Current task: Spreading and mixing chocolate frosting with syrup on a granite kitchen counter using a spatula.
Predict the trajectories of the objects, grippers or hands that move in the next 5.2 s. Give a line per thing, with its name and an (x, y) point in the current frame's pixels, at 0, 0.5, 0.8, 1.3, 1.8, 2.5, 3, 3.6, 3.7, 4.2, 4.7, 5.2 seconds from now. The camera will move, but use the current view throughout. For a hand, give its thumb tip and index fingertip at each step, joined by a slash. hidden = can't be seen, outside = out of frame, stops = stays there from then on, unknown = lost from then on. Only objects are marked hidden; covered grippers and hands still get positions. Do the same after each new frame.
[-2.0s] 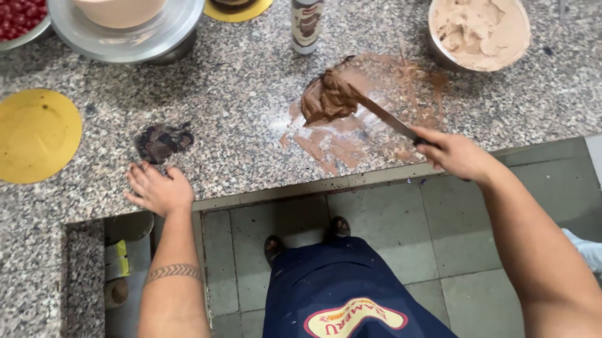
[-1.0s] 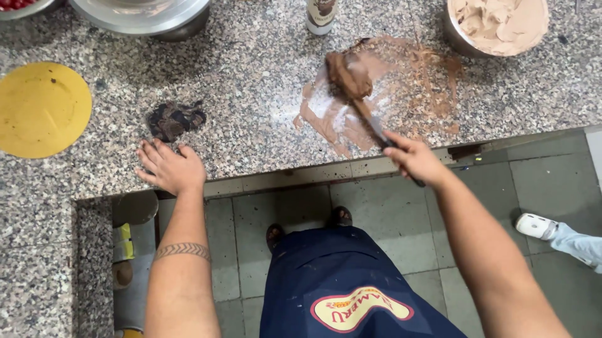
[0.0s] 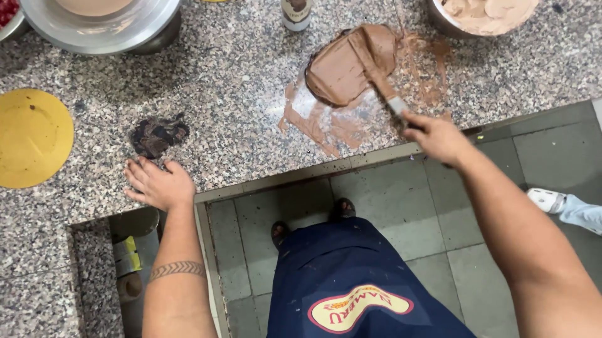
metal icing spatula with black handle: (389, 96) (404, 89) (411, 92) (376, 103) (385, 103) (382, 112) (409, 97) (398, 95) (371, 115) (436, 83) (422, 81) (387, 135)
right hand: (408, 135)/(405, 115) (419, 121)/(416, 104) (423, 132)/(420, 118) (397, 142)/(389, 127) (409, 138)/(409, 117) (404, 151)/(400, 131) (424, 133)/(421, 117) (412, 131)/(411, 115) (394, 144)/(388, 128) (449, 124)/(444, 110) (437, 107)/(432, 90) (419, 164)/(406, 150)

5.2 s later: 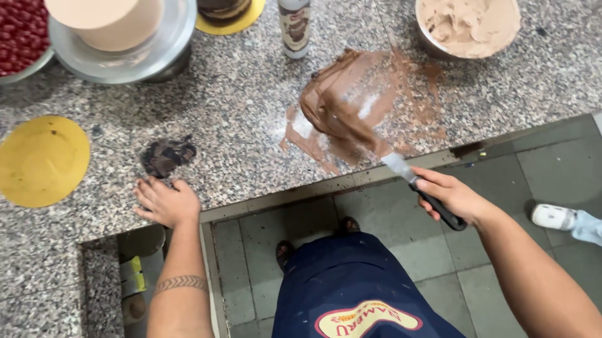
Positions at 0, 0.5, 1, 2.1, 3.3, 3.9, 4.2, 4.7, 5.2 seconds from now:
metal icing spatula with black handle: (387, 155) (416, 122) (376, 131) (368, 142) (381, 132) (362, 150) (368, 146) (402, 119) (376, 128)
left hand: (175, 181)/(146, 176) (177, 182)/(150, 178) (178, 185)/(150, 181) (181, 185)/(154, 181) (182, 186)/(155, 182) (187, 184)/(160, 180) stops
right hand: (419, 182)/(406, 169) (438, 152)/(431, 137) (408, 170)/(398, 149) (392, 177)/(385, 153) (411, 175)/(405, 148) (399, 174)/(388, 158) (396, 168)/(389, 157) (412, 155)/(406, 145) (405, 160)/(392, 147)

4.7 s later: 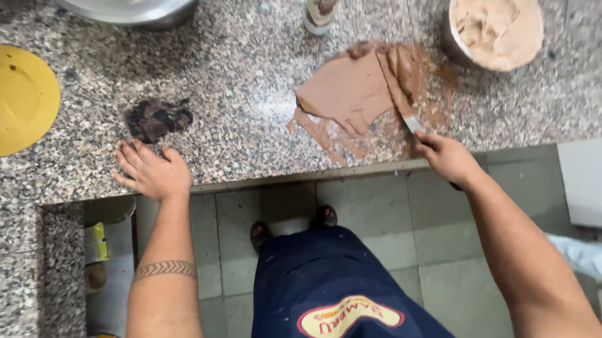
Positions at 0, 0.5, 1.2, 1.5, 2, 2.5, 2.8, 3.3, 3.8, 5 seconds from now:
metal icing spatula with black handle: (407, 115) (379, 119) (366, 132) (342, 139) (408, 105) (417, 111) (380, 140) (450, 126) (365, 165) (433, 123)
right hand: (410, 153)/(405, 141) (403, 156)/(391, 141) (387, 166)/(380, 151) (372, 168)/(364, 152) (425, 143)/(424, 127) (416, 149)/(414, 135) (398, 185)/(401, 157) (456, 153)/(461, 133) (387, 192)/(382, 171) (439, 151)/(434, 140)

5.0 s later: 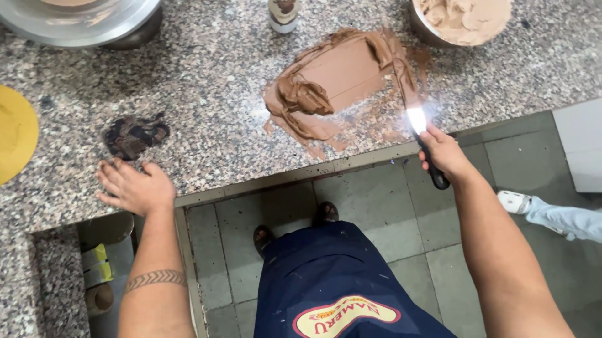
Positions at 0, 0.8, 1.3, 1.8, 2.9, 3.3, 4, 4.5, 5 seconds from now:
metal icing spatula with black handle: (413, 107) (358, 114) (413, 97) (346, 125) (362, 119) (335, 129) (341, 124) (343, 118) (372, 92)
right hand: (421, 134)/(416, 125) (381, 161)/(377, 133) (421, 122)/(416, 107) (374, 158)/(362, 134) (385, 147)/(374, 136) (355, 161)/(353, 143) (364, 152)/(359, 136) (367, 145)/(364, 131) (383, 132)/(383, 119)

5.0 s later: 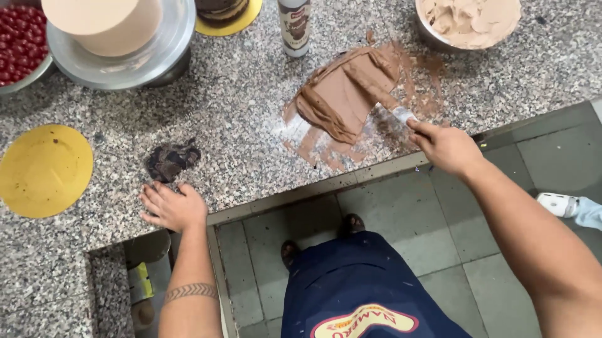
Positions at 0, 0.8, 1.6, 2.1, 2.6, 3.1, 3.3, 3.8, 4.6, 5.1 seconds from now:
metal icing spatula with black handle: (393, 107) (394, 117) (421, 94) (387, 126) (381, 125) (402, 116) (368, 148) (399, 135) (435, 121) (353, 186)
right hand: (407, 144)/(406, 132) (411, 149)/(408, 136) (437, 121)/(434, 107) (404, 160)/(399, 146) (400, 157)/(398, 147) (410, 152)/(407, 144) (393, 180)/(391, 170) (413, 169)/(413, 156) (446, 148)/(445, 132) (379, 212)/(371, 195)

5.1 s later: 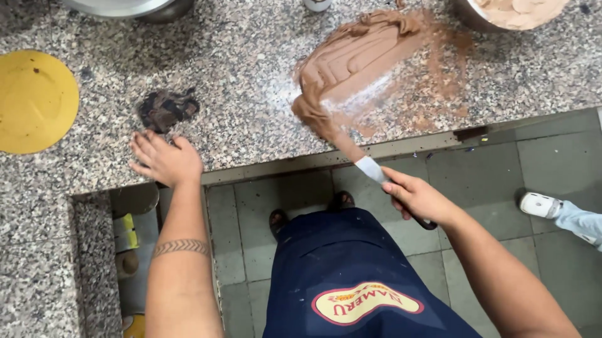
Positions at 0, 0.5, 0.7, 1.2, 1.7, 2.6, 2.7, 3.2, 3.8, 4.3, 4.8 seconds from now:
metal icing spatula with black handle: (360, 159) (395, 109) (447, 91) (385, 98) (417, 117) (392, 96) (396, 98) (400, 104) (399, 102) (431, 94) (429, 93)
chocolate syrup squeeze bottle: (317, 5) (317, 5) (317, 5) (317, 5) (317, 5) (317, 5) (317, 5) outside outside (305, 30) (301, 26)
left hand: (175, 137)/(145, 131) (174, 133)/(144, 126) (175, 134)/(145, 127) (171, 145)/(140, 138) (173, 148)/(142, 141) (208, 117)/(197, 101) (242, 73)/(233, 54) outside (330, 2)/outside (311, 28)/(317, 10) (307, 26)/(317, 8)
right hand: (384, 187)/(377, 169) (422, 155)/(417, 131) (457, 124)/(454, 107) (420, 134)/(407, 114) (442, 161)/(440, 132) (408, 139)/(408, 123) (412, 146)/(409, 128) (414, 155)/(414, 134) (425, 148)/(415, 126) (433, 143)/(436, 122) (432, 147)/(433, 125)

